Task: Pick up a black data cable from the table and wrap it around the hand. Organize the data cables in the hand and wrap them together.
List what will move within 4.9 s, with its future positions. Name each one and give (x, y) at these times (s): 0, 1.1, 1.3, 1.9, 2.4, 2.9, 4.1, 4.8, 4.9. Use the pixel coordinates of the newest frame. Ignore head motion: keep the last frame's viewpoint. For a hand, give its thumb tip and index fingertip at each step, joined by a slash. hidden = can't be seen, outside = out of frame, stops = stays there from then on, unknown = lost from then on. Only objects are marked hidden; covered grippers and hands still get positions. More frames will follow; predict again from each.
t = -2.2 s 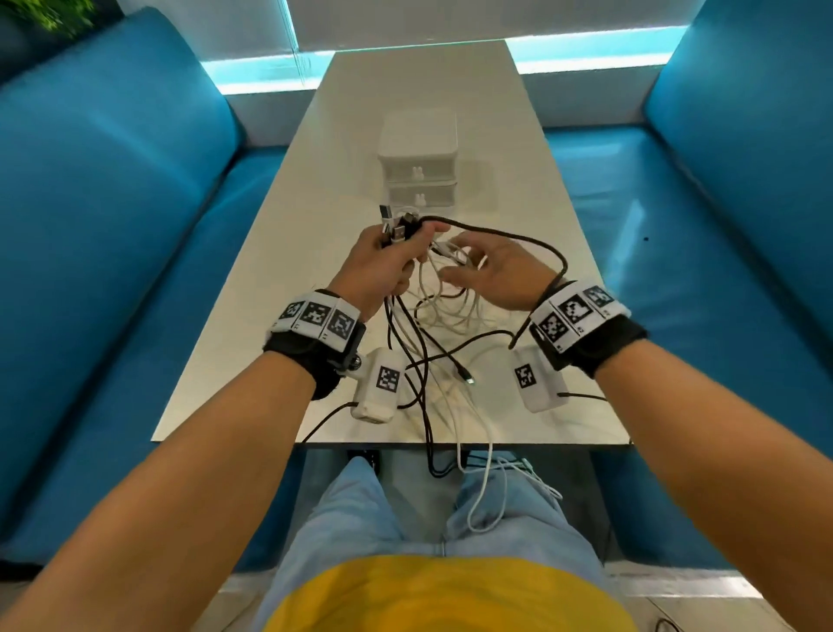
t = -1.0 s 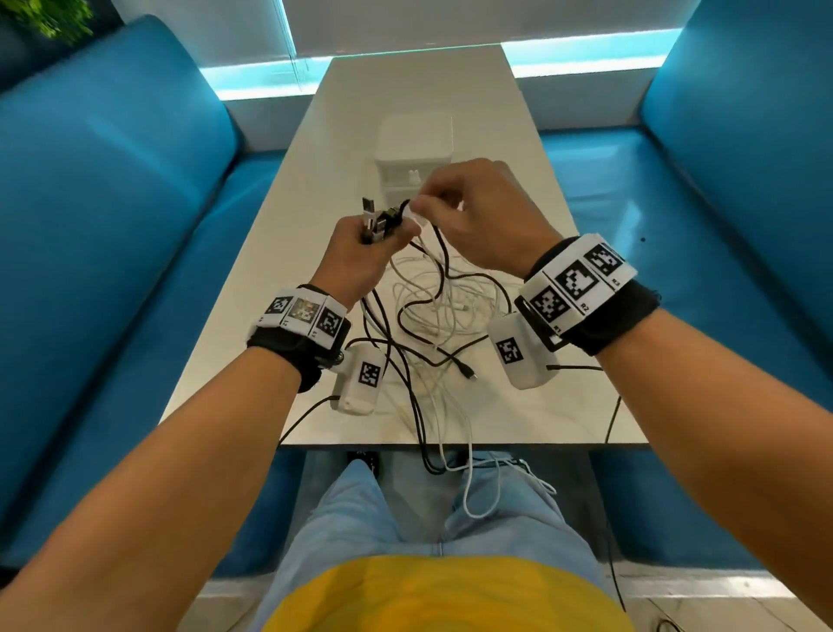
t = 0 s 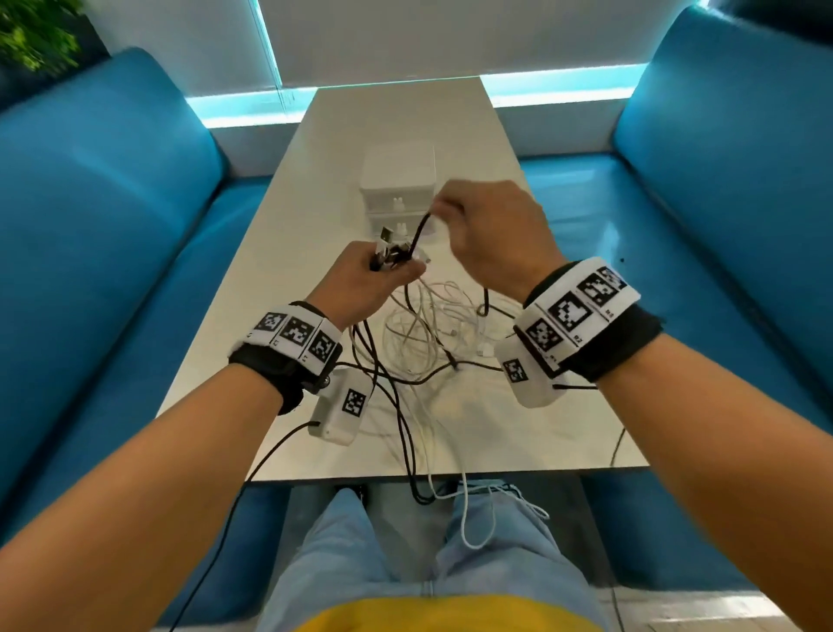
bundle of black and white data cables: (364, 339) (365, 345) (393, 347) (597, 364) (606, 386) (664, 465) (685, 494) (636, 438) (635, 428)
black data cable: (485, 306) (525, 385) (541, 358) hidden hidden hidden hidden hidden hidden
left hand: (422, 264)/(408, 281) (395, 244)/(399, 252) (435, 239)/(447, 246) (703, 234)/(728, 270) (736, 279)/(755, 314) (774, 378)/(781, 413) (832, 424)/outside (775, 363)/(779, 398) (767, 335)/(777, 370)
right hand: (435, 196)/(434, 206) (656, 263)/(657, 296) (671, 359)/(690, 400) (525, 442)/(515, 422) (626, 567)/(669, 576) (665, 566)/(657, 490) (646, 570)/(661, 566) (646, 538)/(664, 541) (647, 546)/(654, 548)

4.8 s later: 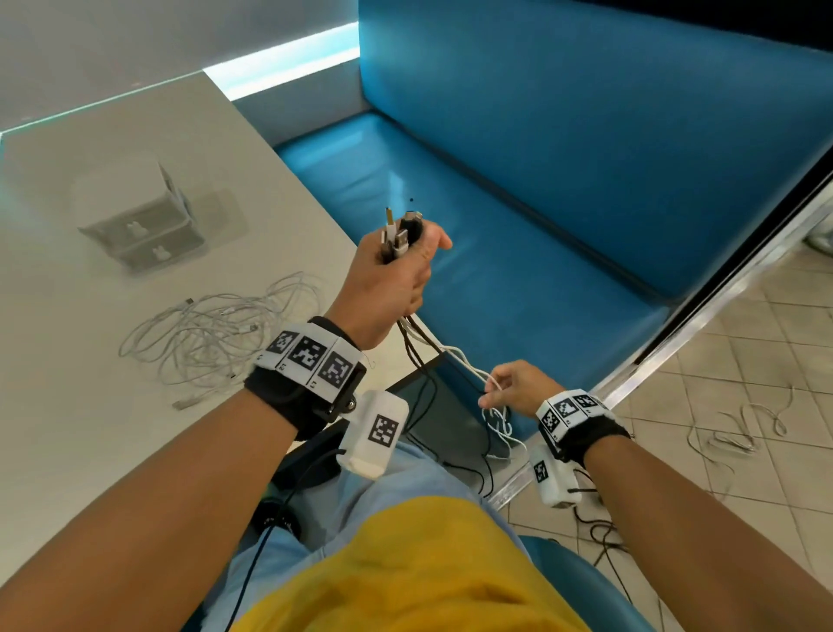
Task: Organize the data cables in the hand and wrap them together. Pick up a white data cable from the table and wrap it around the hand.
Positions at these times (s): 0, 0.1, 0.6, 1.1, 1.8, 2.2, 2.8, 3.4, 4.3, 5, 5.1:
bundle of black and white data cables: (416, 336) (412, 329) (412, 329) (410, 353) (357, 336) (315, 325) (187, 397) (150, 396) (163, 421) (182, 378) (172, 374)
left hand: (436, 232)/(446, 256) (419, 214)/(431, 236) (419, 213)/(431, 236) (438, 278)/(436, 240) (365, 250)/(364, 234) (276, 188)/(299, 194) (180, 293)/(193, 286) (44, 302)/(56, 362) (140, 346)/(136, 335) (131, 300)/(119, 319) (114, 295)/(101, 309)
right hand: (478, 405)/(488, 399) (482, 410)/(486, 409) (498, 402)/(503, 396) (449, 232)/(436, 225) (293, 214)/(311, 220) (234, 187)/(264, 224) (28, 268)/(64, 307) (169, 375)/(210, 416) (131, 347)/(105, 350) (159, 328)/(181, 334) (176, 331)/(198, 343)

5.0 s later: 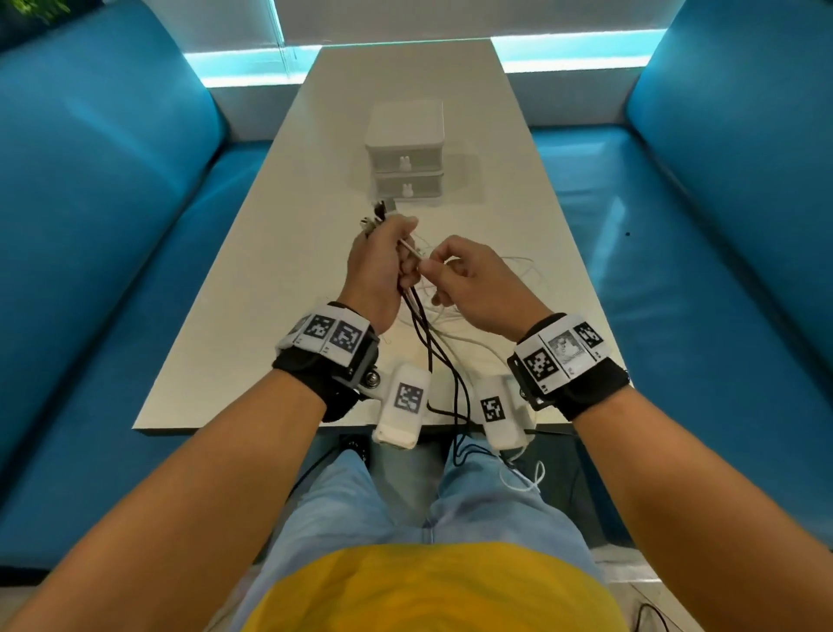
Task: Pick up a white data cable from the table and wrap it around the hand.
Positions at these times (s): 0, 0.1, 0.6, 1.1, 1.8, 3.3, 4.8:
bundle of black and white data cables: (416, 313) (412, 306) (398, 343) (398, 337) (385, 323) (337, 334) (320, 307)
white data cable: hidden hidden hidden hidden hidden (394, 240) (332, 215)
tangle of white data cables: (475, 297) (475, 297) (475, 297) (475, 297) (475, 297) (460, 258) (461, 276)
left hand: (413, 227)/(404, 241) (405, 218)/(398, 227) (434, 271)/(413, 273) (415, 279)/(413, 278) (401, 230)/(406, 242) (340, 246)/(352, 242) (341, 197)/(343, 198)
right hand: (421, 262)/(433, 275) (428, 270)/(435, 288) (438, 231)/(418, 202) (403, 246)/(384, 214) (393, 233)/(384, 201) (445, 272)/(452, 270) (469, 221)/(458, 192)

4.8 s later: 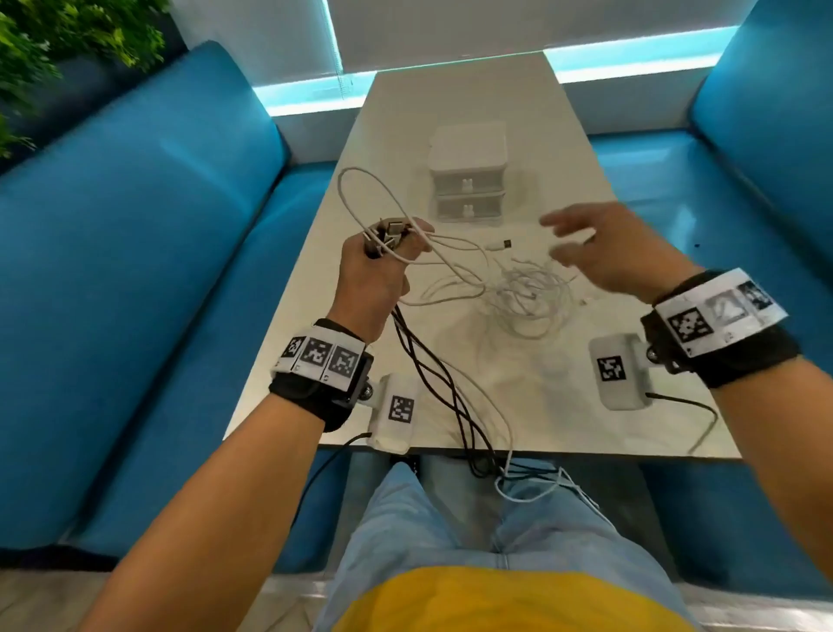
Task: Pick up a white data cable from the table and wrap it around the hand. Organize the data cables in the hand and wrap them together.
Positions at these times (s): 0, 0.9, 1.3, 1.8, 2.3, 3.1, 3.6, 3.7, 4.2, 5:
bundle of black and white data cables: (404, 335) (707, 456) (770, 436) (720, 434) (747, 464) (660, 411) (546, 375) (519, 367) (441, 316) (440, 358)
white data cable: (416, 248) (824, 504) hidden hidden hidden hidden hidden hidden hidden hidden
left hand: (424, 230)/(429, 232) (825, 392)/outside outside outside (809, 395)/(827, 341) (705, 329)/(723, 349) (578, 291)/(583, 298) (532, 284)/(534, 292) (434, 249)/(423, 272) (416, 264)/(394, 293)
right hand: (545, 248)/(533, 219) outside (708, 477)/(725, 494) (747, 620)/(741, 574) (776, 342)/(772, 338) (655, 241)/(682, 277) (514, 220)/(504, 255) (514, 211)/(491, 253) (468, 306)/(475, 351) (542, 250)/(540, 253)

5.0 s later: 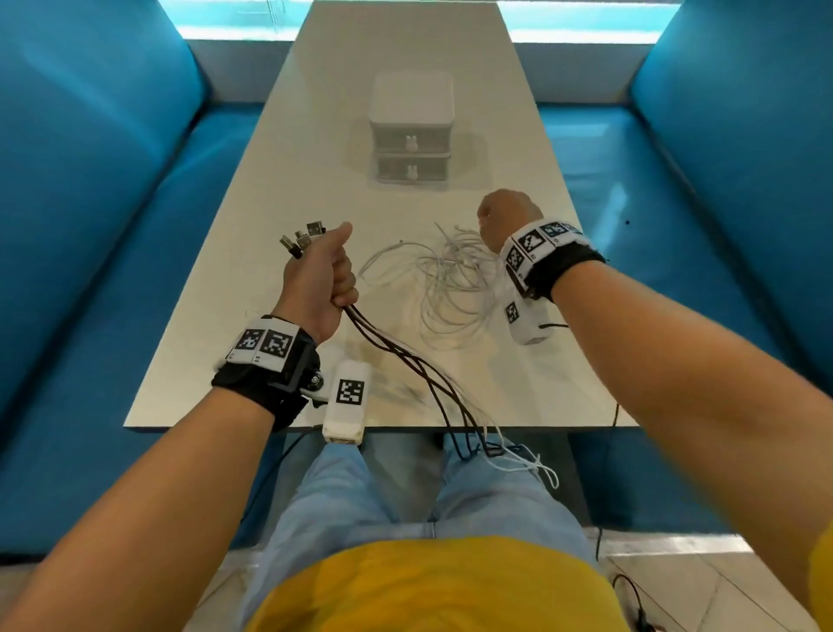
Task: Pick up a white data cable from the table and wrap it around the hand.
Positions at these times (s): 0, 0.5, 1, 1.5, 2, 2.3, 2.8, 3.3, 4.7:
bundle of black and white data cables: (375, 334) (364, 343) (374, 346) (384, 345) (412, 331) (398, 324) (365, 308) (384, 334) (390, 307)
white data cable: hidden hidden (473, 210) (494, 198) (447, 220) (427, 254) (420, 244) (437, 243) (443, 216)
tangle of white data cables: (456, 274) (456, 274) (456, 268) (472, 259) (441, 295) (437, 289) (467, 289) (448, 298) (440, 285)
left hand: (348, 229)/(323, 261) (348, 250)/(317, 277) (354, 252)/(325, 281) (362, 238)/(339, 274) (415, 232)/(415, 226) (374, 217)/(389, 233) (289, 191)/(319, 219) (425, 236)/(409, 246) (406, 197)/(414, 185)
right hand: (485, 220)/(483, 223) (472, 250)/(483, 240) (477, 198)/(482, 188) (502, 151)/(484, 139) (415, 246)/(422, 204) (419, 273)/(421, 233) (452, 246)/(445, 235) (439, 230)/(436, 223) (445, 184)/(435, 195)

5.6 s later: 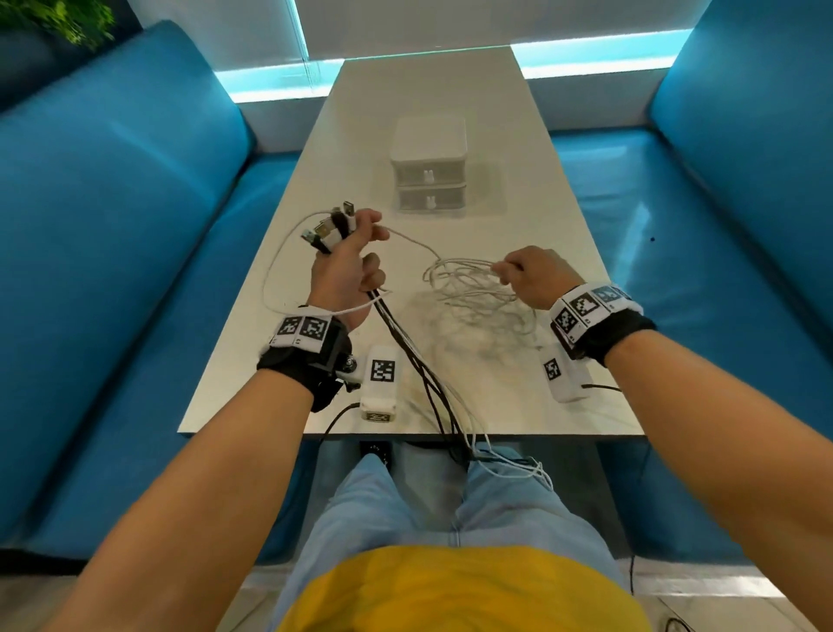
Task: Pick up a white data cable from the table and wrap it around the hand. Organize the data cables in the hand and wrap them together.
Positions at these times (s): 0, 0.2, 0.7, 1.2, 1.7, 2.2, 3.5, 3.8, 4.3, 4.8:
bundle of black and white data cables: (393, 323) (374, 313) (398, 312) (395, 348) (374, 341) (354, 333) (387, 324) (381, 329) (498, 351) (692, 442)
white data cable: (404, 237) (386, 226) (304, 222) (475, 259) (401, 246) (391, 258) (454, 224) (459, 255) (620, 440) (787, 504)
tangle of white data cables: (475, 287) (488, 284) (451, 297) (451, 297) (438, 291) (454, 284) (447, 303) (449, 287) stops
left hand: (362, 216)/(376, 220) (329, 205)/(342, 207) (400, 200)/(413, 199) (444, 265)/(437, 272) (363, 242)/(370, 243) (343, 234)/(348, 231) (404, 223)/(404, 236) (413, 228)/(407, 243) (562, 277)/(579, 270) (791, 378)/(811, 408)
right hand: (495, 265)/(505, 288) (529, 260)/(540, 277) (409, 265)/(402, 252) (436, 156)/(422, 152) (453, 253)/(453, 254) (497, 250)/(489, 217) (462, 273)/(470, 284) (497, 219)/(498, 191) (685, 317)/(667, 349) (730, 455)/(709, 440)

